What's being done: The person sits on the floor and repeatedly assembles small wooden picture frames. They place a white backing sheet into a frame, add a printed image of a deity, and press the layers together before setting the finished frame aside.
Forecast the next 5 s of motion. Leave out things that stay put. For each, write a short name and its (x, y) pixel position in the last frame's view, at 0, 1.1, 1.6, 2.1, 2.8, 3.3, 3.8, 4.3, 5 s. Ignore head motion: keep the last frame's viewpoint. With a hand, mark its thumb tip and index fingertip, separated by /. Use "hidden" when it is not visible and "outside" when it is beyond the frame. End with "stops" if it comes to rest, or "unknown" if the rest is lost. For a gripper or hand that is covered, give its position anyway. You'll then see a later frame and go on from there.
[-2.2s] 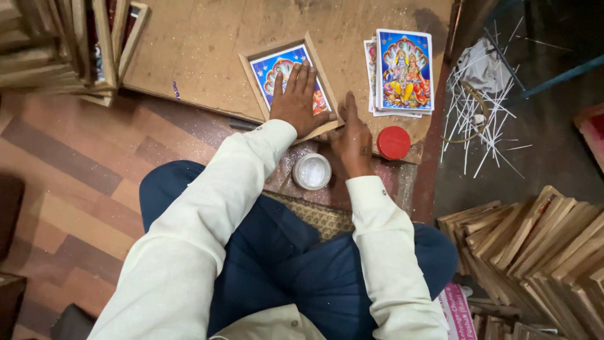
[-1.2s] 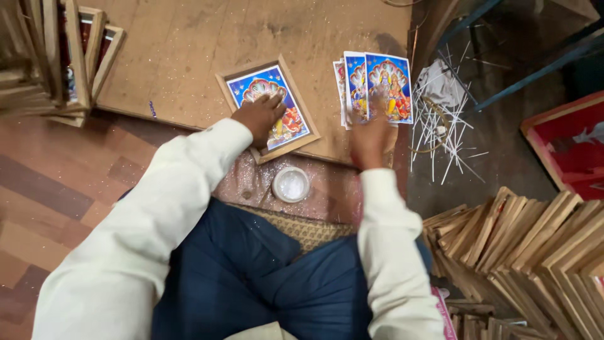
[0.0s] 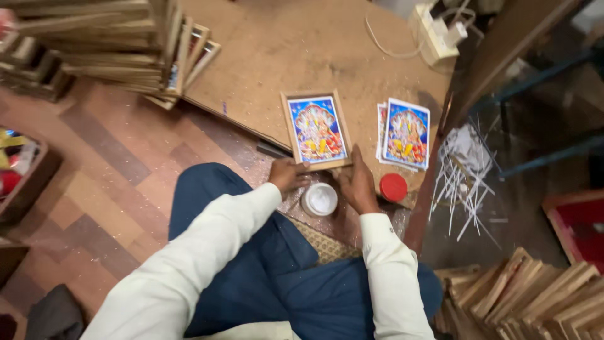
wooden frame with deity picture: (317, 129) outside hidden hidden hidden hidden hidden hidden hidden
wooden frame with cardboard back: hidden outside hidden hidden (323, 136) (317, 126) (314, 123) (313, 118) (309, 119)
printed deity picture: (407, 133) (407, 133) (407, 133) (407, 133) (407, 133) (407, 133) (407, 134) (370, 121) (334, 129)
left hand: (308, 160)/(305, 161) outside outside outside (293, 107)/(281, 81) (314, 152)/(302, 123) (300, 168)/(323, 150) (305, 131)/(304, 122) (310, 143)/(308, 125)
right hand: (342, 174)/(360, 147) (355, 156)/(372, 139) (350, 161)/(365, 143) (349, 152)/(369, 134) (366, 149)/(376, 136) (388, 156)/(413, 141) (390, 163)/(401, 146) (366, 147)/(377, 129) (356, 165)/(377, 157)

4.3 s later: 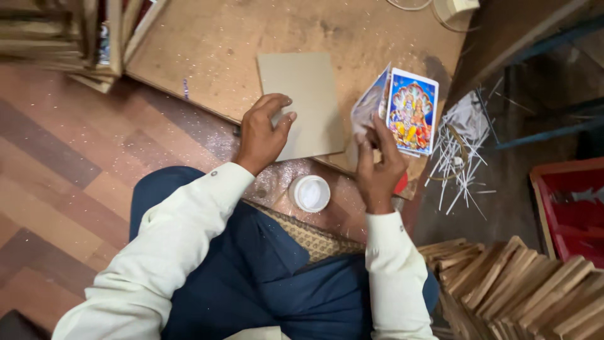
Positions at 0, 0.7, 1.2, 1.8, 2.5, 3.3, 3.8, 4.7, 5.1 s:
printed deity picture: (372, 104) (325, 106) (307, 105) (309, 111) (309, 112) (308, 105) stops
left hand: (290, 113)/(288, 101) (296, 127)/(294, 104) (286, 132)/(283, 104) (290, 131)/(286, 102) (289, 132)/(286, 105) (290, 130)/(287, 99) (293, 133)/(289, 103) stops
right hand: (365, 135)/(380, 114) (349, 148)/(374, 136) (336, 142)/(360, 125) (311, 212)/(316, 187) (287, 216)/(306, 192) (290, 212)/(306, 186) (321, 121)/(319, 106) (339, 123)/(340, 111) (323, 122)/(321, 106)

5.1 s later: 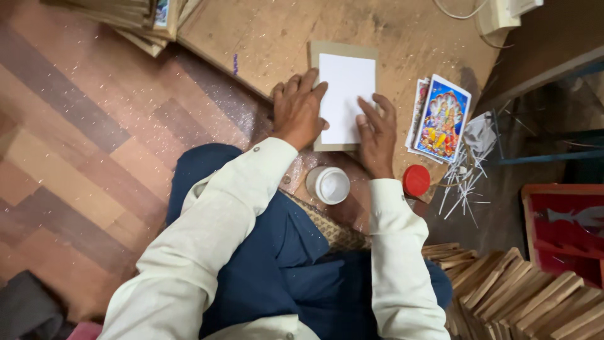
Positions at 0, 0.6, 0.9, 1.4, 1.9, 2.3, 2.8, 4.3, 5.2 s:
wooden frame with cardboard back: (343, 95) (344, 97) (344, 97) (346, 95) (342, 97) (345, 98) (344, 98) (326, 72) (340, 101)
printed deity picture: (346, 99) (348, 100) (346, 100) (346, 99) (344, 99) (348, 100) (348, 101) (459, 145) (396, 95)
left hand: (326, 127)/(326, 85) (326, 127)/(326, 88) (328, 128)/(326, 87) (328, 128)/(326, 88) (329, 128)/(329, 90) (327, 121)/(326, 85) (324, 123)/(325, 88) (334, 124)/(341, 112) (278, 56)/(276, 44)
right hand: (360, 117)/(360, 101) (380, 81)/(382, 68) (368, 83)/(372, 68) (346, 82)/(348, 64) (338, 80)/(332, 65) (345, 157)/(334, 136) (361, 160)/(350, 143) (467, 160)/(474, 146) (418, 109)/(417, 86)

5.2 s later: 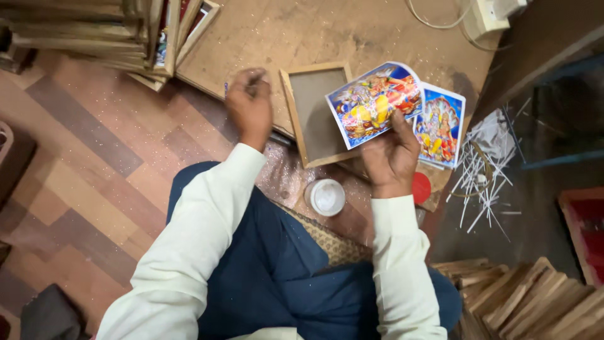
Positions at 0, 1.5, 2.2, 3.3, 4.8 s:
printed deity picture: (376, 104) (328, 114) (327, 116) stops
left hand: (265, 81)/(263, 71) (312, 131)/(309, 121) (313, 133)/(313, 113) (318, 144)/(317, 112) (331, 129)/(332, 95)
right hand: (398, 114)/(397, 93) (355, 144)/(355, 147) (352, 145)/(349, 145) (346, 167)/(354, 134) (319, 159)/(357, 124)

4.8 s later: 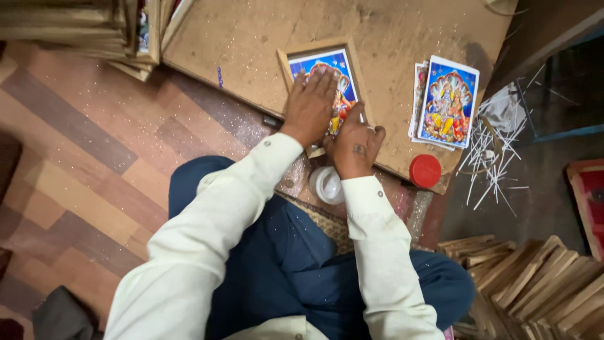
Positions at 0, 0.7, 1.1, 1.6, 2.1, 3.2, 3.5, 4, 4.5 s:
left hand: (334, 111)/(334, 73) (310, 96)/(301, 72) (300, 82)/(297, 78) (311, 81)/(312, 72) (303, 84)/(306, 83) (354, 129)/(342, 69) (304, 134)/(309, 56) (346, 96)/(334, 59) (341, 82)/(335, 53)
right hand: (323, 143)/(362, 104) (314, 138)/(360, 105) (312, 102)/(346, 63) (317, 88)/(353, 54) (324, 133)/(359, 86) (351, 141)/(374, 105) (349, 142)/(373, 111) (349, 141)/(371, 110) (347, 144)/(366, 115)

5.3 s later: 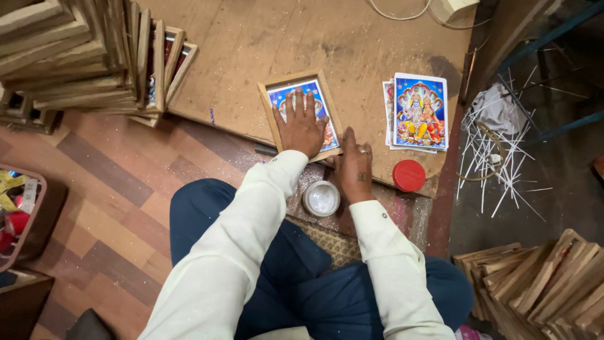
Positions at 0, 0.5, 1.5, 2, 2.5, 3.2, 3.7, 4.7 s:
wooden frame with cardboard back: (301, 118) (301, 118) (304, 96) outside outside outside outside hidden
printed deity picture: (303, 119) (303, 119) (303, 97) outside outside outside hidden hidden
printed deity picture: (420, 111) (420, 111) (420, 111) (420, 111) (420, 111) (420, 111) (421, 112) (316, 126)
wooden frame with cardboard back: hidden hidden hidden hidden outside (309, 129) (305, 121) (303, 121)
left hand: (326, 117)/(308, 92) (328, 108)/(317, 79) (300, 136)/(305, 131) unknown
right hand: (335, 157)/(350, 128) (337, 157)/(348, 131) (351, 134)/(387, 107) (344, 140)/(371, 112) (359, 125)/(398, 98) (363, 141)/(386, 114) (401, 148)/(419, 126) (356, 141)/(380, 126)

